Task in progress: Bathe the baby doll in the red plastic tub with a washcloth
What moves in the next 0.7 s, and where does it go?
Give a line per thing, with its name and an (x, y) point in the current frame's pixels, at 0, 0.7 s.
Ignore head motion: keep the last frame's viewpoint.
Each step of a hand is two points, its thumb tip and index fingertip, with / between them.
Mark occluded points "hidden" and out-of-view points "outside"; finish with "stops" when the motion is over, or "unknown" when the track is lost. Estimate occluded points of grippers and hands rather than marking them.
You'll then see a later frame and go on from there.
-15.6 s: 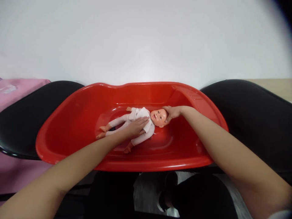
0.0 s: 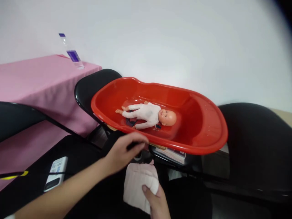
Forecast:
white patterned washcloth: (141, 186) (145, 122)
right hand: (143, 185)/(141, 173) (146, 125)/(140, 122)

